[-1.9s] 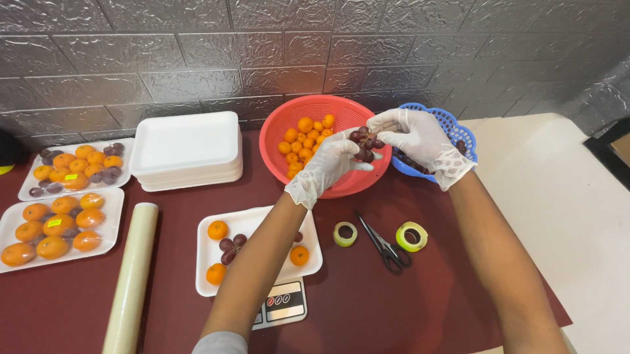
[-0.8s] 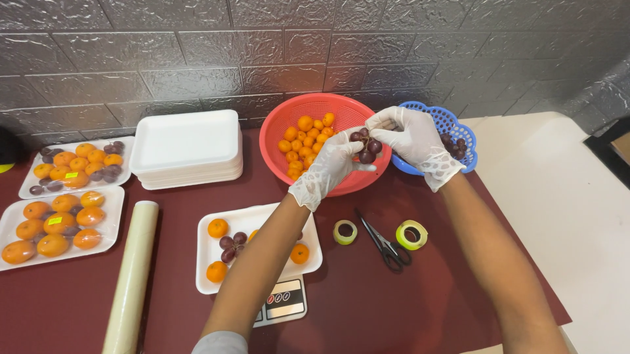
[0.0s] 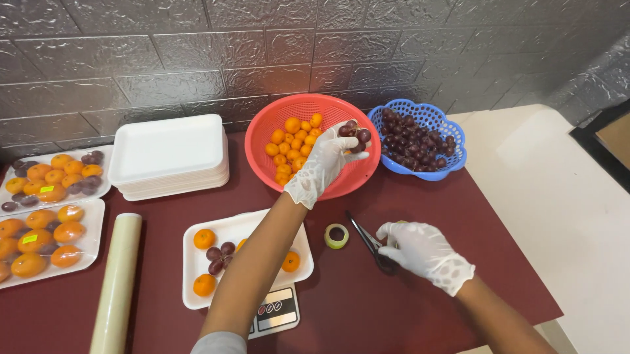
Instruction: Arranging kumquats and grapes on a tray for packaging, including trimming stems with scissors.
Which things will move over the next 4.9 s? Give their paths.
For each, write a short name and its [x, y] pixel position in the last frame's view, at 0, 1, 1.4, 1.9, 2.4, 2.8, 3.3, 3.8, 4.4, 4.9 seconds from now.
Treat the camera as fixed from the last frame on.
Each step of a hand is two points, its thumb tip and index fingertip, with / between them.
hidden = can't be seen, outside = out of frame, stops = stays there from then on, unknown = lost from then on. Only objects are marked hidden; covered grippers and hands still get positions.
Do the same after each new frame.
black-handled scissors: [375, 245] [380, 245] [385, 239] [411, 187] [394, 165] stops
left hand: [357, 141]/[355, 122] [355, 141]/[357, 126] [353, 142]/[356, 120] [367, 149]/[360, 120] [373, 152]/[363, 118] [370, 151]/[362, 117] [365, 154]/[360, 122] stops
right hand: [385, 252]/[382, 241] [391, 263]/[384, 238] [395, 258]/[388, 237] [408, 205]/[402, 184] [392, 179]/[387, 169] [391, 178]/[384, 165] [391, 174]/[385, 164] [392, 176]/[386, 166] [391, 180]/[385, 166] [392, 182]/[385, 168]

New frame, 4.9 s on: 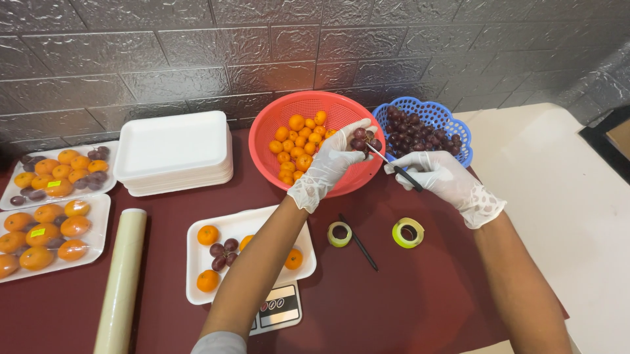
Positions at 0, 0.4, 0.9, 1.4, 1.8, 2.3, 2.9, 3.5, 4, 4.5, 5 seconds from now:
black-handled scissors: [396, 168] [394, 170] [397, 169] [397, 171] [398, 171] [395, 173] [410, 188] [390, 229] [370, 229] [366, 233] [371, 236]
left hand: [368, 157]/[369, 121] [366, 160]/[369, 122] [366, 161]/[371, 123] [366, 162]/[372, 126] [361, 158]/[372, 132] [359, 160]/[374, 134] [355, 158]/[370, 135] [352, 158]/[372, 134] [359, 157]/[374, 133] stops
right hand: [395, 183]/[388, 168] [393, 186]/[388, 169] [394, 184]/[388, 170] [394, 188]/[389, 171] [393, 179]/[389, 175] [390, 182]/[387, 179] [412, 197]/[404, 196] [393, 239]/[389, 229] [375, 244]/[375, 228] [372, 248]/[369, 230] [388, 214]/[388, 214]

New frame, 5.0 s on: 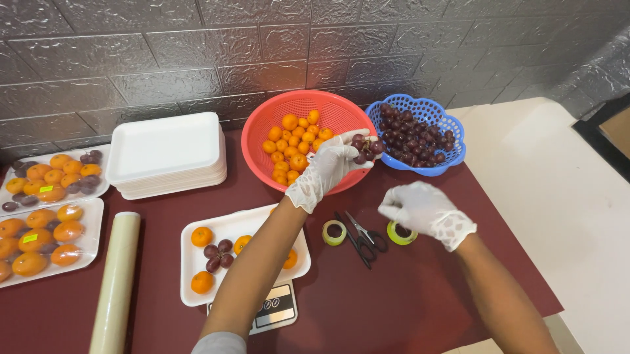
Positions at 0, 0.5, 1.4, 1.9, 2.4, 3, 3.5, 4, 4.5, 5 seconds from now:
small bunch of red grapes: [365, 148] [364, 151] [361, 146] [357, 148] [348, 147] [305, 159] [253, 200] [242, 219] [244, 224] [246, 224]
left hand: [357, 154]/[368, 132] [361, 155]/[372, 135] [351, 151]/[364, 133] [349, 153]/[360, 134] [340, 154]/[350, 133] [301, 166]/[309, 141] [243, 210]/[252, 181] [233, 228]/[231, 207] [234, 233]/[234, 222] [243, 229]/[241, 217]
right hand: [383, 210]/[384, 210] [370, 150]/[369, 142] [414, 132]/[415, 131] [410, 131]/[413, 132] [403, 129]/[404, 123] [312, 160]/[309, 149] [256, 200]/[252, 192] [245, 215]/[239, 212] [242, 224]/[237, 218] [252, 232]/[247, 221]

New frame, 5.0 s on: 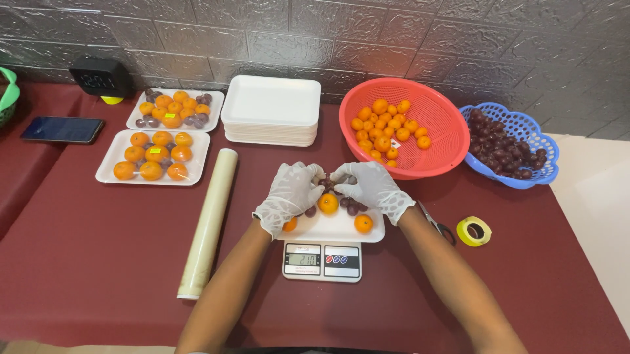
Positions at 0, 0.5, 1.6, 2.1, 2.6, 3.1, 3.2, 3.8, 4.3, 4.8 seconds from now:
small bunch of red grapes: [330, 185] [333, 181] [336, 175] [335, 171] [334, 173] [332, 174] [331, 174] [329, 173] [325, 180] [327, 183]
left hand: [324, 189]/[323, 179] [325, 189]/[324, 179] [328, 179]/[330, 168] [325, 176]/[329, 162] [329, 177]/[330, 158] [325, 180]/[330, 157] [324, 178]/[330, 157] [325, 175]/[329, 163] [323, 190]/[336, 173] [318, 200]/[331, 180]
right hand: [337, 192]/[333, 182] [339, 184]/[337, 176] [342, 188]/[335, 163] [342, 178]/[337, 158] [342, 178]/[336, 161] [341, 182]/[335, 165] [342, 182]/[336, 167] [338, 183]/[335, 175] [339, 190]/[334, 186] [341, 197]/[336, 193]

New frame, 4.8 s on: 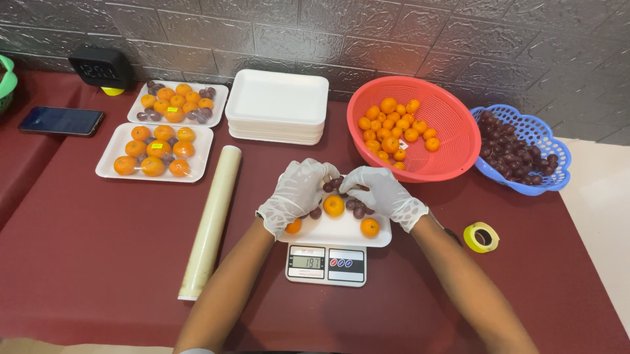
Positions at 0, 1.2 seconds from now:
right hand: [346, 199]/[341, 194] [339, 193]/[327, 185]

